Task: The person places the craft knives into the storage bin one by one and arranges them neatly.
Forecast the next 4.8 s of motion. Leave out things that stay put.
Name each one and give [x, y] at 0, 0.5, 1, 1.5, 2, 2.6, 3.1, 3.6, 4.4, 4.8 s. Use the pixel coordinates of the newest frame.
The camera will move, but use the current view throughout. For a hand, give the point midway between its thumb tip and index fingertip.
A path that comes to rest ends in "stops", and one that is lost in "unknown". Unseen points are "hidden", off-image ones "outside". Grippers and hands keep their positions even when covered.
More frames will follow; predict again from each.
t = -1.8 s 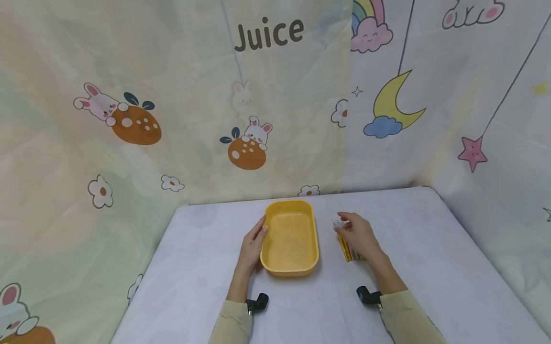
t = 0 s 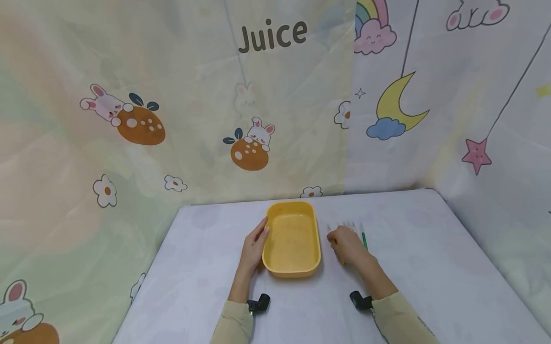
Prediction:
gold craft knife with clear cap: [334, 244] [331, 244] [330, 241] [328, 231] [316, 219] [296, 224] [289, 224] [282, 227] [282, 235] [282, 242]
right hand: [332, 243] [328, 238] [327, 231] [326, 224] [314, 216] [294, 221] [287, 221] [280, 225] [279, 235] [279, 241]

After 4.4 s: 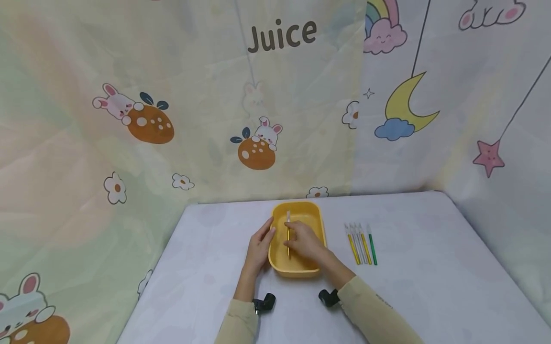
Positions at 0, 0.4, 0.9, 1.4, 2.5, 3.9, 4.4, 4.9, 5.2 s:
gold craft knife with clear cap: [288, 235] [288, 242] [288, 244] [287, 245] [282, 247] stops
right hand: [286, 235] [285, 241] [284, 244] [284, 245] [281, 249] [301, 217] [314, 216] [328, 214] [334, 214]

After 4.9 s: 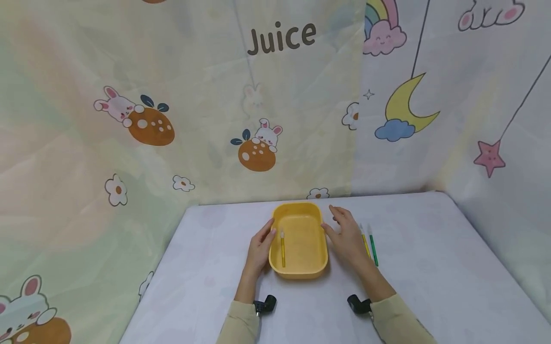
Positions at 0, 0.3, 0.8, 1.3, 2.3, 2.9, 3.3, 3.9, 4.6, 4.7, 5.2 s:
gold craft knife with clear cap: [354, 246] [354, 246] [354, 246] [354, 246] [346, 248] [344, 248] [343, 244] [341, 236] [335, 222] [333, 219] [317, 218]
right hand: [328, 216] [334, 215] [342, 217] [347, 228] [341, 242] [341, 241] [341, 235] [339, 227] [334, 217] [333, 215] [315, 213]

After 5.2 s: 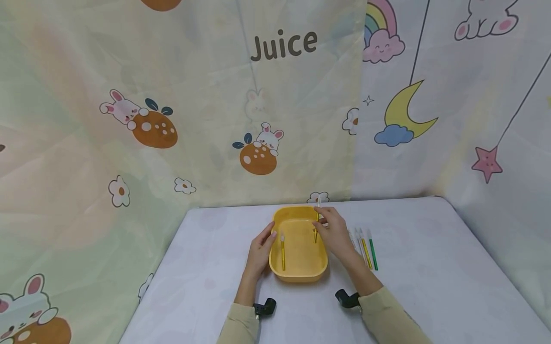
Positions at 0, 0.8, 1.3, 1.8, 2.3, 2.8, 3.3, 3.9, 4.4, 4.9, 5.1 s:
gold craft knife with clear cap: [317, 221] [303, 222] [296, 224] [294, 229] [294, 234] [294, 237] [293, 239] [292, 244] [291, 247] stops
right hand: [316, 216] [300, 220] [294, 221] [292, 227] [292, 232] [291, 235] [290, 237] [290, 243] [287, 246] stops

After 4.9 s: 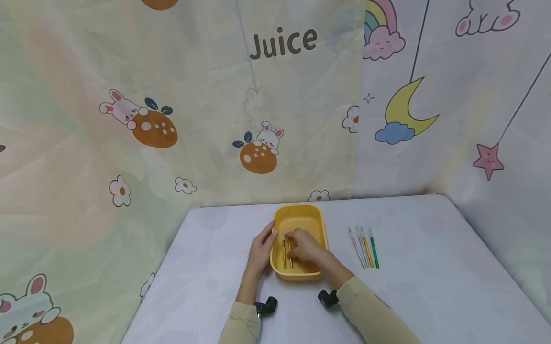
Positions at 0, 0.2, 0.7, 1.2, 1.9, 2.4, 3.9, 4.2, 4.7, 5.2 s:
right hand: [287, 248] [286, 249] [286, 249] [288, 242] [291, 226] [298, 221] [339, 213] [344, 214] [349, 216] [352, 218]

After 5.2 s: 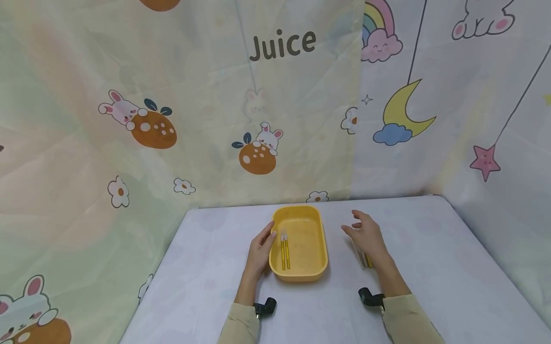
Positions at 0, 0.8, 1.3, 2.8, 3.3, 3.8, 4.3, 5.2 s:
silver craft knife with clear cap: [356, 249] [356, 249] [351, 249] [344, 250] [344, 247] [341, 240] [336, 234] [319, 228]
right hand: [351, 219] [349, 232] [345, 237] [339, 240] [341, 235] [341, 226] [337, 222] [319, 217]

